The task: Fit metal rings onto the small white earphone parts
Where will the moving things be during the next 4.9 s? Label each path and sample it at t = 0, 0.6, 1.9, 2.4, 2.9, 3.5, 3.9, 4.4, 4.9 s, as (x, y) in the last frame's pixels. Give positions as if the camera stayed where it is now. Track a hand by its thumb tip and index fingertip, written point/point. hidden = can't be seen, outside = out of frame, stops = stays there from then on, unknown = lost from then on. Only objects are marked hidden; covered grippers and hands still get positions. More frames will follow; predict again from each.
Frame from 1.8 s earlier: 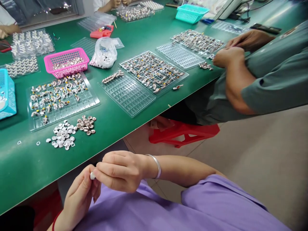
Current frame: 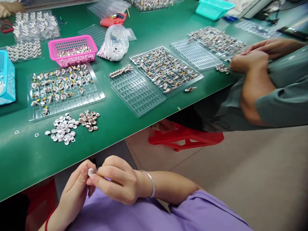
white earphone: (91, 172) (92, 169) (105, 76) (108, 78) stops
white earphone with wired speaker: (64, 96) (64, 96) (64, 96) (64, 96) (67, 95) (83, 130) (88, 156) (89, 167) (87, 180)
right hand: (95, 184)/(93, 182) (96, 181)/(93, 178) (108, 77)/(102, 76) (68, 96)/(65, 97) (69, 99)/(63, 99) (84, 135)/(82, 127) (83, 165)/(84, 159) (85, 172)/(86, 172) (89, 182)/(91, 181)

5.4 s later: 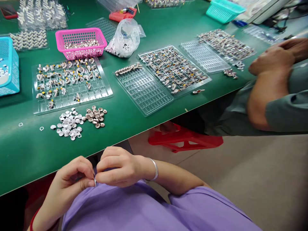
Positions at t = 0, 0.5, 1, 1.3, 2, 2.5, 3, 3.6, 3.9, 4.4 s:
white earphone with wired speaker: (95, 182) (95, 183) (95, 183) (96, 179) (103, 150) (103, 151) (99, 159) (98, 159) (97, 153) (96, 153)
left hand: (97, 178)/(92, 183) (97, 178)/(93, 184) (97, 179)/(92, 185) (91, 176)/(93, 184) (61, 141)/(61, 140) (73, 139)/(74, 139) (87, 154)/(86, 148) (89, 159)/(92, 153) (91, 160)/(91, 154) (91, 161)/(91, 154)
right hand: (99, 181)/(98, 182) (100, 182)/(98, 183) (101, 182)/(98, 184) (102, 181)/(98, 182) (101, 151)/(103, 154) (101, 153)/(103, 155) (96, 163)/(97, 164) (96, 161)/(97, 161) (94, 156)/(97, 157) (92, 160)/(96, 158)

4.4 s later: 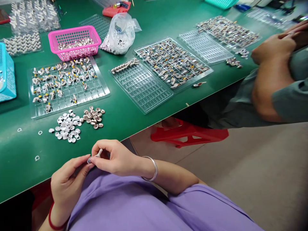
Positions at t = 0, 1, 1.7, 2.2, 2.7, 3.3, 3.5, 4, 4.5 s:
white earphone with wired speaker: (95, 156) (94, 161) (97, 157) (100, 154) (111, 129) (110, 129) (110, 130) (108, 142) (105, 144)
rose-gold earphone cap: hidden hidden hidden hidden hidden hidden (95, 126) (95, 138) (96, 147)
left hand: (90, 164)/(90, 157) (86, 169)/(84, 164) (91, 165)/(78, 155) (95, 159)/(81, 153) (96, 124)/(97, 123) (90, 123)/(91, 123) (96, 126)/(97, 128) (97, 141)/(99, 135) (99, 151)/(96, 143)
right hand: (91, 163)/(95, 161) (87, 172)/(93, 161) (94, 164)/(95, 157) (97, 159)/(97, 157) (108, 132)/(107, 132) (107, 131)/(108, 132) (107, 132)/(109, 133) (105, 146)/(105, 145) (105, 146)/(106, 147)

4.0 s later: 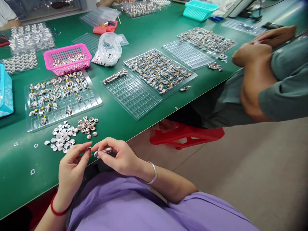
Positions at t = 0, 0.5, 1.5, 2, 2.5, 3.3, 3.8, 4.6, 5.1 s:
white earphone with wired speaker: (102, 151) (99, 153) (98, 156) (98, 156) (99, 154) (97, 160) (99, 165) (89, 169) (85, 173)
rose-gold earphone cap: (90, 148) (91, 157) (93, 159) (93, 159) (93, 163) (91, 165) (93, 171) (82, 171) (83, 173)
left hand: (91, 151)/(93, 145) (94, 161)/(90, 153) (94, 163)/(94, 157) (94, 163)/(94, 157) (92, 166)/(95, 161) (92, 167)/(92, 160) (93, 171)/(94, 168) (83, 174)/(81, 166) (86, 175)/(81, 169)
right hand: (99, 156)/(99, 155) (98, 156)/(99, 157) (98, 158)/(99, 161) (97, 159)/(100, 161) (93, 164)/(95, 158) (91, 166)/(93, 165) (91, 174)/(92, 171) (86, 177)/(88, 171) (89, 174)/(86, 173)

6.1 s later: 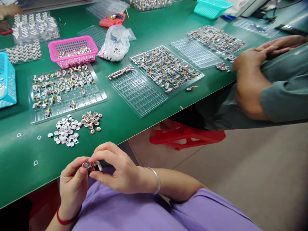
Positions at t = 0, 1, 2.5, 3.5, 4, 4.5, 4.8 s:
white earphone with wired speaker: (94, 166) (93, 167) (107, 176) (111, 178) stops
rose-gold earphone cap: (86, 165) (91, 167) (107, 176) (111, 177) stops
left hand: (87, 168)/(84, 160) (92, 169)/(86, 167) (101, 178)/(104, 182) (102, 182)/(111, 184) (104, 185)/(110, 184) (104, 182)/(109, 183) (105, 181)/(108, 182)
right hand: (91, 175)/(91, 164) (92, 168)/(86, 166) (105, 178)/(104, 181) (110, 182)/(107, 182) (111, 180)/(105, 182) stops

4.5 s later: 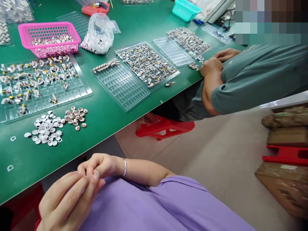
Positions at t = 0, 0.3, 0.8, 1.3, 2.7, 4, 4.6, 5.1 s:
white earphone with wired speaker: (97, 175) (97, 176) (97, 175) (103, 177) (97, 174) (81, 165) stops
rose-gold earphone cap: (96, 175) (96, 175) (97, 174) (103, 176) (97, 174) (73, 162) (77, 158) (83, 160)
left hand: (90, 180)/(95, 180) (91, 179)/(94, 179) (90, 182)/(94, 180) (94, 185)/(101, 183) (93, 174)/(96, 169) (74, 167)/(70, 155) (75, 168)/(74, 168) (78, 171)/(75, 176)
right hand: (96, 177)/(91, 180) (96, 175)/(91, 181) (97, 177)/(92, 181) (100, 178)/(93, 181) (97, 173)/(91, 175) (84, 169)/(79, 162) (83, 173)/(75, 161) (83, 176)/(81, 161)

